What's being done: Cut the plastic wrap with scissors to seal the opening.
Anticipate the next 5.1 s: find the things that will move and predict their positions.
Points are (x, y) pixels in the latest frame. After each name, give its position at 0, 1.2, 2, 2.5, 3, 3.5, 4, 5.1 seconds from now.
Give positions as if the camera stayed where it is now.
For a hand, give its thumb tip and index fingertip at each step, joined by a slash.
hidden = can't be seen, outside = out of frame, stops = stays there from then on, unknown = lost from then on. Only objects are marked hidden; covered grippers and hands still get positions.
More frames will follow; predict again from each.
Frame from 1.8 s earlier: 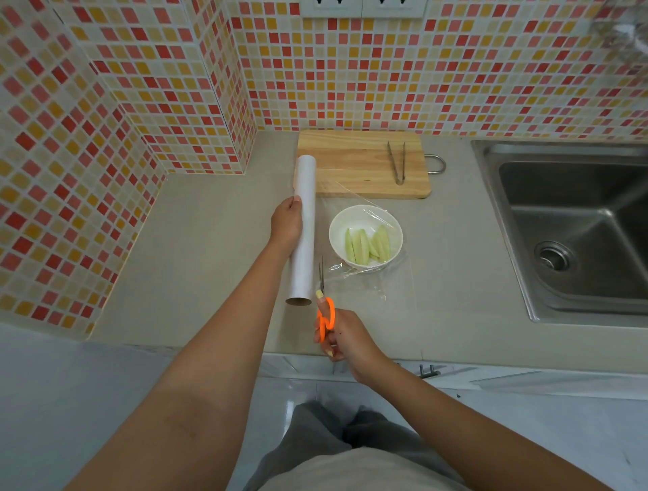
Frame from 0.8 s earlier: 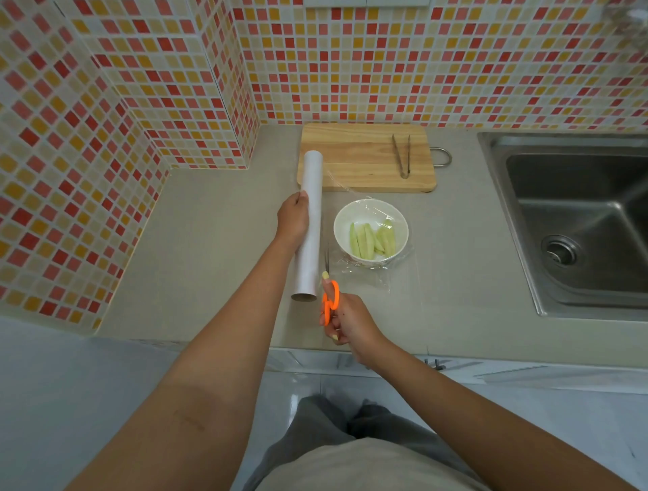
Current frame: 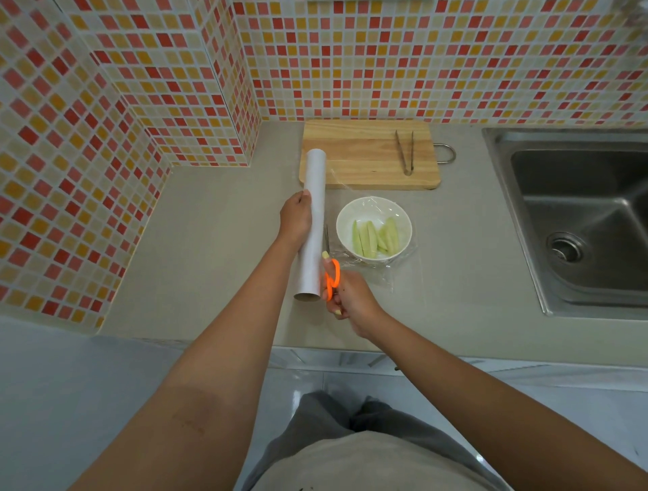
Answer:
orange-handled scissors: (329, 261) (328, 230) (329, 212) (334, 197) (335, 189) (336, 179) (335, 170) (336, 151)
left hand: (304, 194)/(305, 209) (304, 191)/(306, 204) (303, 189)/(310, 203) (305, 186)/(308, 201) (305, 185)/(311, 200) (307, 183)/(315, 198) stops
right hand: (324, 252)/(326, 289) (326, 222)/(325, 255) (326, 205)/(325, 237) (330, 192)/(328, 225) (331, 182)/(329, 217) (332, 172)/(331, 204) (331, 164)/(330, 193) (331, 143)/(332, 170)

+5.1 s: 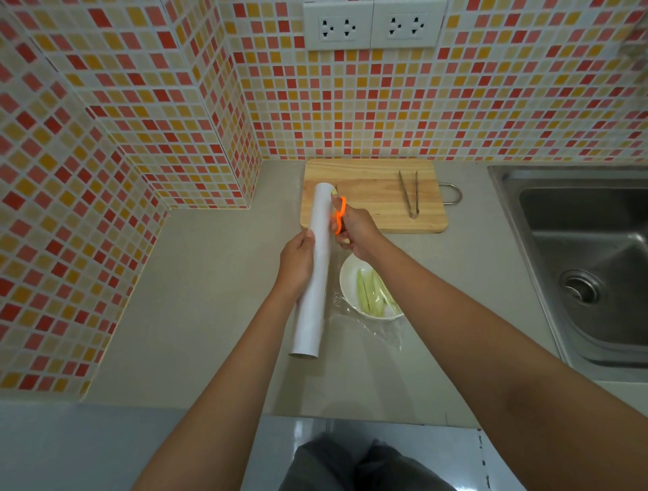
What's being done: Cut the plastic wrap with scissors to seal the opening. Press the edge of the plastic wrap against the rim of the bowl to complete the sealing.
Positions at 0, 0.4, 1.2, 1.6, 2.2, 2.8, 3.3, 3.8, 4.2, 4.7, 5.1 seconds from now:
white roll of plastic wrap: (316, 267) (315, 271) (285, 309) (285, 316) (286, 316) (284, 309) stops
orange-handled scissors: (338, 203) (339, 197) (465, 287) (459, 311) (456, 312) (457, 299) stops
left hand: (310, 232)/(318, 251) (309, 237)/(319, 252) (294, 280)/(276, 267) (297, 294)/(278, 275) (300, 294)/(277, 277) (347, 251)/(350, 265) (335, 257)/(339, 270) (338, 267)/(336, 260) (336, 256)/(350, 263) (324, 243)/(337, 260) (352, 246)/(353, 233)
right hand: (333, 194)/(335, 223) (333, 185)/(333, 217) (461, 287)/(464, 309) (456, 312)/(463, 322) (456, 312)/(465, 321) (407, 256)/(405, 247) (407, 260)/(400, 251) (412, 261)/(402, 249) (412, 260)/(402, 250) (435, 252)/(406, 253) (418, 238)/(391, 242)

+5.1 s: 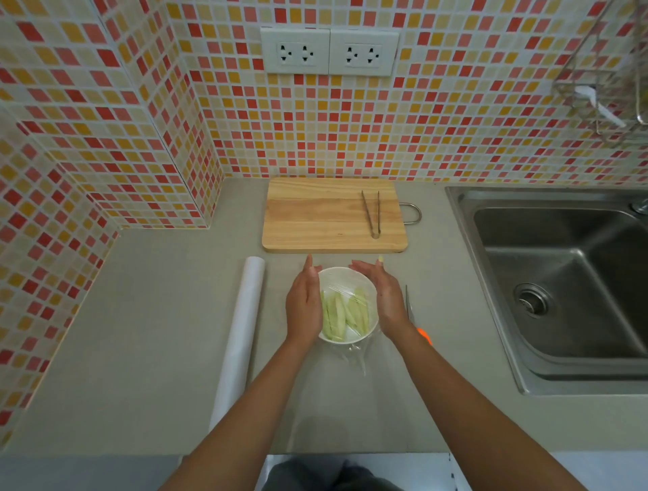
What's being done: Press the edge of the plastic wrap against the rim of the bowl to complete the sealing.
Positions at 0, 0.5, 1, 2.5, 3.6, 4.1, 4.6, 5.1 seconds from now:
left hand: (311, 270)/(314, 256) (315, 269)/(310, 258) (308, 271)/(312, 260) (316, 245)/(318, 237) (303, 275)/(298, 257) (306, 270)/(311, 257) (301, 277)/(312, 261) (299, 264)/(312, 254)
right hand: (377, 260)/(351, 264) (380, 259)/(349, 273) (358, 254)/(338, 268) (377, 257)/(350, 272) (386, 258)/(364, 263) (376, 261)/(349, 273) (364, 260)/(344, 266) (373, 263)/(351, 271)

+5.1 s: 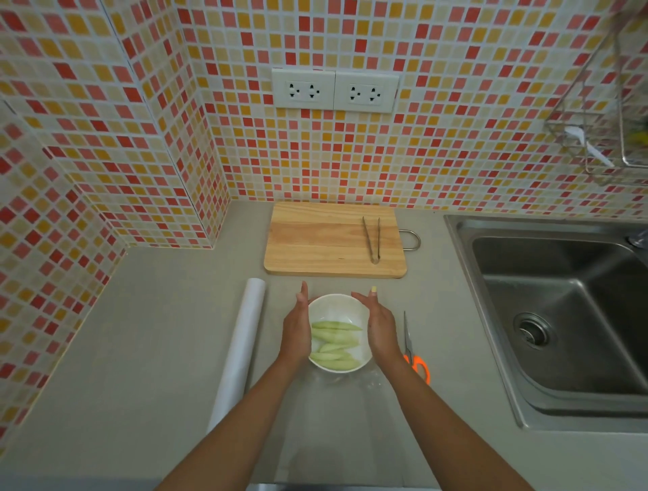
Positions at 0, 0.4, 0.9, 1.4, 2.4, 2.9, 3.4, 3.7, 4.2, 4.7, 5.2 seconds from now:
left hand: (299, 288)/(312, 278) (305, 303)/(312, 318) (308, 311)/(308, 319) (308, 318)/(305, 329) (306, 303)/(295, 318) (301, 300)/(314, 296) (301, 292)/(312, 277) (301, 286)/(315, 281) (263, 279)/(294, 281) (287, 294)/(305, 286) (269, 274)/(296, 273)
right hand: (372, 289)/(349, 295) (373, 291)/(354, 297) (371, 289)/(351, 298) (370, 290)/(351, 300) (375, 291)/(352, 303) (375, 291)/(351, 304) (379, 289)/(355, 291) (371, 287)/(348, 293) (391, 293)/(362, 305) (357, 282)/(335, 292) (387, 295)/(354, 304)

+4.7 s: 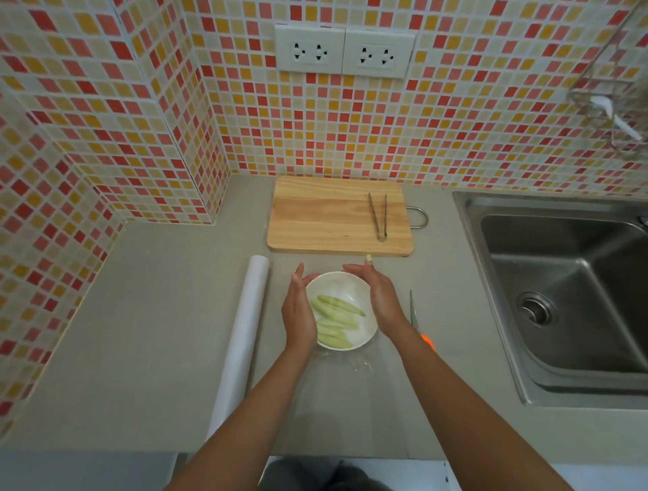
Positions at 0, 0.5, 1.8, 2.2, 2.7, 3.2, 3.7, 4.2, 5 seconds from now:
left hand: (293, 272)/(311, 264) (274, 251)/(302, 250) (307, 269)/(314, 269) (312, 257)/(320, 269) (300, 254)/(317, 267) (297, 289)/(324, 282) (310, 257)/(330, 269) (311, 251)/(324, 262) (295, 276)/(317, 285)
right hand: (365, 260)/(342, 270) (395, 273)/(361, 282) (379, 278)/(352, 285) (385, 285)/(362, 287) (387, 281)/(361, 295) (382, 283)/(362, 295) (383, 293)/(376, 284) (375, 286)/(360, 281) (379, 289)/(363, 290)

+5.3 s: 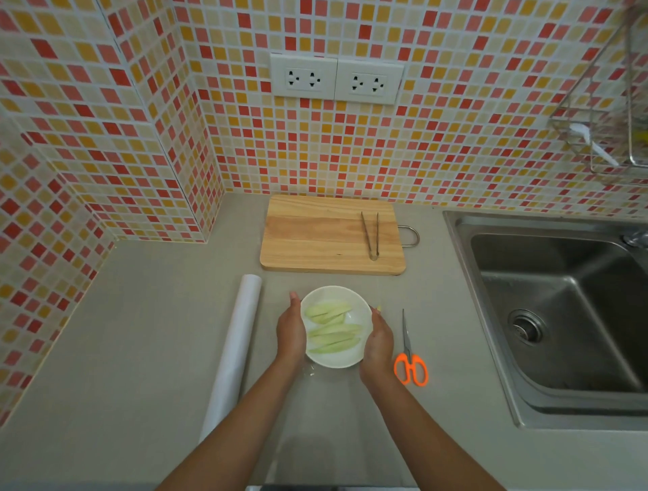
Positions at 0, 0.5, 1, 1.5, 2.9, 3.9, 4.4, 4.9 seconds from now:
white bowl of cucumber slices: (336, 326) (334, 325) (332, 322) (329, 320) (333, 318) (326, 317) (335, 316) (329, 314)
left hand: (293, 291)/(319, 311) (264, 280)/(292, 283) (292, 291)/(316, 299) (284, 304)/(308, 303) (293, 283)/(316, 297) (270, 299)/(286, 288) (288, 288)/(305, 279) (278, 284)/(307, 282)
right hand: (368, 311)/(355, 309) (372, 303)/(362, 299) (364, 297)/(346, 306) (363, 301)/(345, 303) (370, 291)/(340, 303) (399, 300)/(367, 293) (396, 293)/(368, 289) (368, 297)/(345, 293)

